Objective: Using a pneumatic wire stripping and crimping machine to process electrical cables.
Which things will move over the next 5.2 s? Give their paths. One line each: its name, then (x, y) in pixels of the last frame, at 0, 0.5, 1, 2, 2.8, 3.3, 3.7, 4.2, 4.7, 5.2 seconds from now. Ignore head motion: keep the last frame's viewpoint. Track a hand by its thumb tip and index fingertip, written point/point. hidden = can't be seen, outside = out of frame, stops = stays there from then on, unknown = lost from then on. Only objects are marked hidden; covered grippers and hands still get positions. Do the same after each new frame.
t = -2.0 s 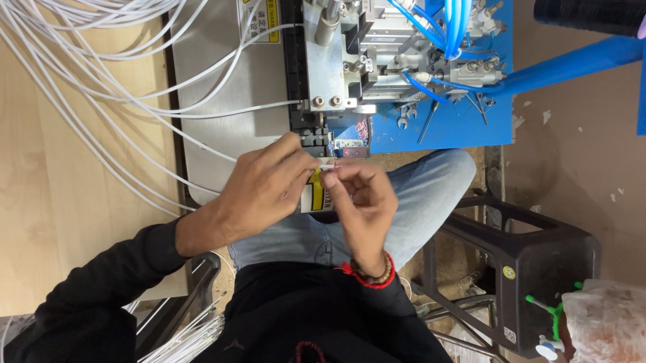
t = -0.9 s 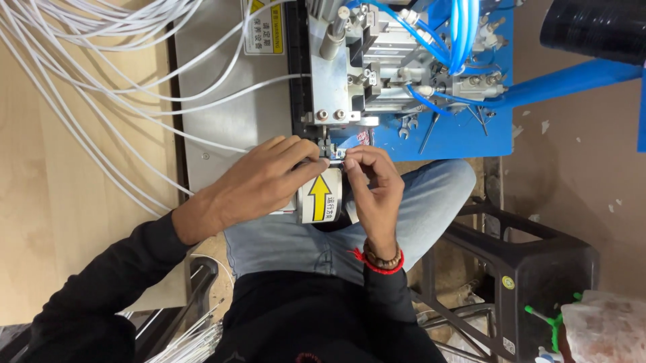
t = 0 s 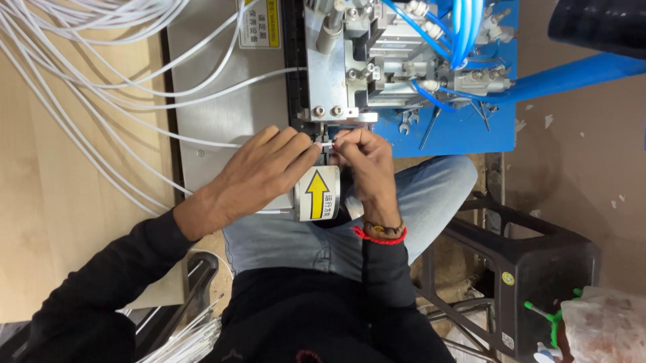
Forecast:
white cable: (192, 140) (191, 141) (190, 141) (186, 141) (205, 126) stops
white cable: (161, 174) (161, 174) (161, 174) (175, 142) (195, 139) (196, 139) (197, 141) (196, 142) (194, 134) (194, 137)
left hand: (299, 162)/(314, 143) (304, 163)/(312, 146) (302, 164)/(317, 143) (300, 155)/(288, 138) (311, 187)/(316, 172) (310, 189)/(317, 179) (309, 186)/(311, 177) (311, 175)/(305, 167) (295, 159)/(313, 146) (300, 182)/(321, 168)
right hand: (341, 140)/(338, 144) (340, 145)/(338, 141) (344, 140)/(339, 142) (310, 191)/(310, 178) (335, 180)/(353, 170) (333, 183)/(350, 167) (332, 188)/(342, 174) (334, 184)/(342, 163) (340, 163)/(335, 159) (340, 179)/(341, 174)

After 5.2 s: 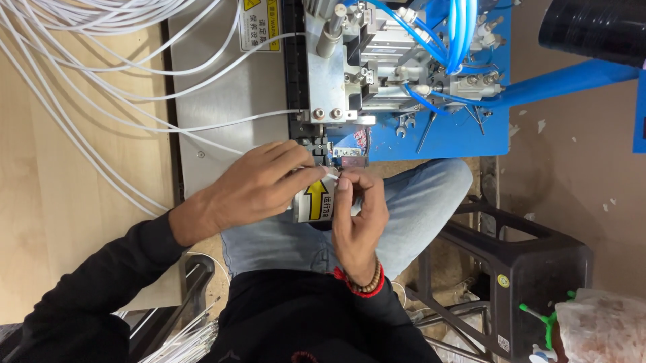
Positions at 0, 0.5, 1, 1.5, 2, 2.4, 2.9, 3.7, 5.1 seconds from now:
white cable: (197, 138) (198, 137) (198, 144) (199, 144) (200, 143) (200, 146) (201, 148) (189, 144) (216, 130)
white cable: (131, 187) (131, 187) (131, 187) (131, 187) (131, 187) (131, 187) (131, 187) (131, 187) (214, 110)
left hand: (302, 184)/(323, 170) (300, 176)/(321, 161) (301, 169)/(315, 152) (299, 164)/(312, 143) (300, 163)/(307, 151) (299, 165)/(312, 144) (296, 162)/(314, 142) (303, 144)/(283, 131) (314, 187)/(323, 174)
right hand: (342, 181)/(343, 177) (347, 165)/(345, 161) (342, 147)/(339, 144) (339, 142)/(336, 144) (340, 143)/(336, 139) (337, 143)/(335, 138) (343, 137)/(335, 140) (210, 240)/(229, 227) (334, 188)/(355, 175)

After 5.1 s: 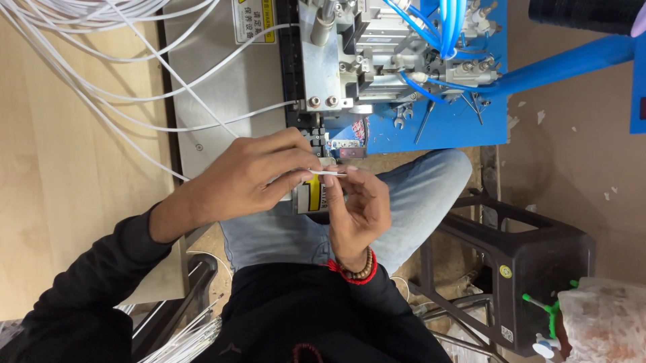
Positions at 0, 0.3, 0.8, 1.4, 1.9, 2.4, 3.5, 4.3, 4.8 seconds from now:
white cable: (202, 103) (199, 103) (205, 99) (198, 106) (200, 93) (186, 112) (193, 111) (189, 113) (181, 107)
left hand: (309, 180)/(317, 167) (308, 178)/(315, 167) (313, 182)/(310, 171) (298, 159)/(312, 147) (294, 167)/(313, 157) (291, 150)/(307, 138) (295, 152)/(309, 132) (285, 147)/(302, 128) (295, 139)/(265, 124)
right hand: (330, 181)/(350, 168) (327, 180)/(347, 167) (333, 174)/(345, 166) (345, 154)/(338, 151) (345, 167)/(341, 163) (335, 135)/(330, 133) (334, 133)/(332, 128) (340, 130)/(338, 128) (256, 215)/(248, 206)

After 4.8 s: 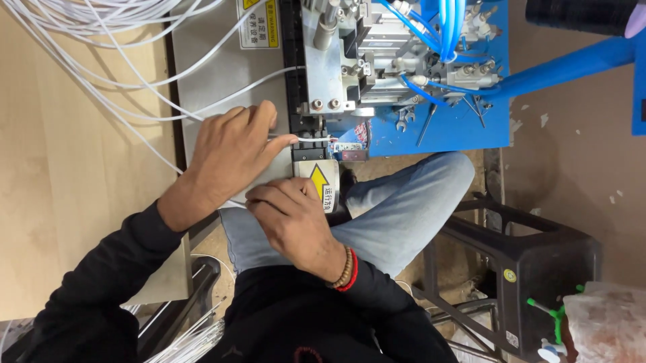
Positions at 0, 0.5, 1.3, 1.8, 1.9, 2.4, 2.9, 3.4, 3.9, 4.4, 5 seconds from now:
white cable: (185, 111) (212, 115) stops
white cable: (156, 151) (202, 130) (201, 131) (194, 141) (193, 141) (193, 145) (194, 143) (192, 142) (197, 124) (194, 117) (196, 116)
left hand: (295, 142)/(266, 128) (318, 183)/(321, 168) (302, 178)/(315, 167) (307, 172)/(300, 168) (306, 172)/(301, 168) (303, 163)/(301, 158) (306, 172)/(302, 169) (303, 169)/(305, 163) (295, 159)/(312, 135) (298, 158)/(310, 138) (299, 154)/(309, 136)
right hand: (258, 216)/(249, 207) (329, 180)/(337, 168) (327, 178)/(333, 167) (325, 177)/(338, 158) (323, 177)/(330, 159) (330, 175)/(330, 163) (319, 175)/(333, 163) (337, 181)/(333, 169) (334, 143)/(334, 141) (333, 139)/(331, 134) (330, 137)/(329, 133)

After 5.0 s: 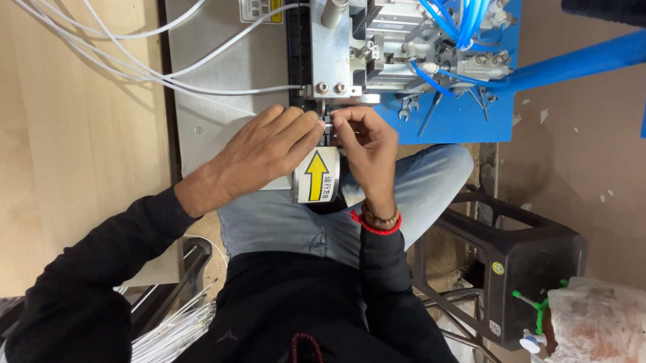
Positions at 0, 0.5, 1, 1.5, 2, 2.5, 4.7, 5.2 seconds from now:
white cable: (197, 92) (197, 92) (203, 109) (192, 107) (225, 100) stops
left hand: (305, 139)/(316, 121) (304, 140)/(315, 120) (297, 147)/(318, 125) (286, 129)/(279, 122) (215, 129)/(201, 119) outside unknown
right hand: (338, 123)/(336, 119) (339, 133)/(341, 125) (346, 123)/(341, 119) (341, 131)/(350, 116) (268, 157)/(295, 105) (263, 173)/(291, 124) (274, 148)/(303, 93) (272, 148)/(300, 95)

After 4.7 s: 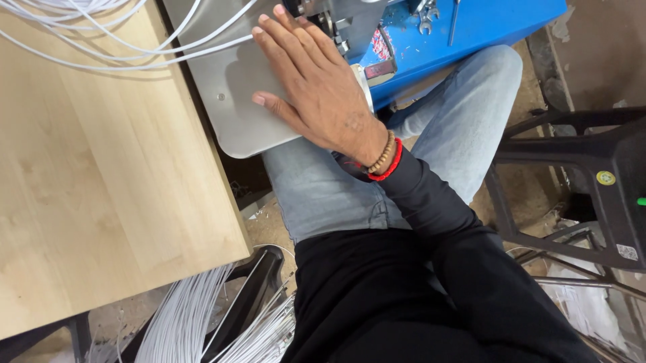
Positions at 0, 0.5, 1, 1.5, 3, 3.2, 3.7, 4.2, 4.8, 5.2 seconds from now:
bundle of white cables: hidden hidden hidden hidden (176, 312) (172, 253) (199, 202) (182, 189) (167, 190) (171, 194)
white binding cable: hidden hidden hidden hidden hidden hidden (32, 192) (102, 186) (28, 172) (59, 159)
right hand: (254, 100)/(261, 29) (252, 100)/(259, 31) (236, 105)/(239, 33) (227, 102)/(228, 33) (339, 324)/(297, 291) (414, 271)/(373, 230) (441, 225)/(427, 200) (225, 206)/(211, 181) (131, 199)/(125, 188) (117, 195)/(114, 182)

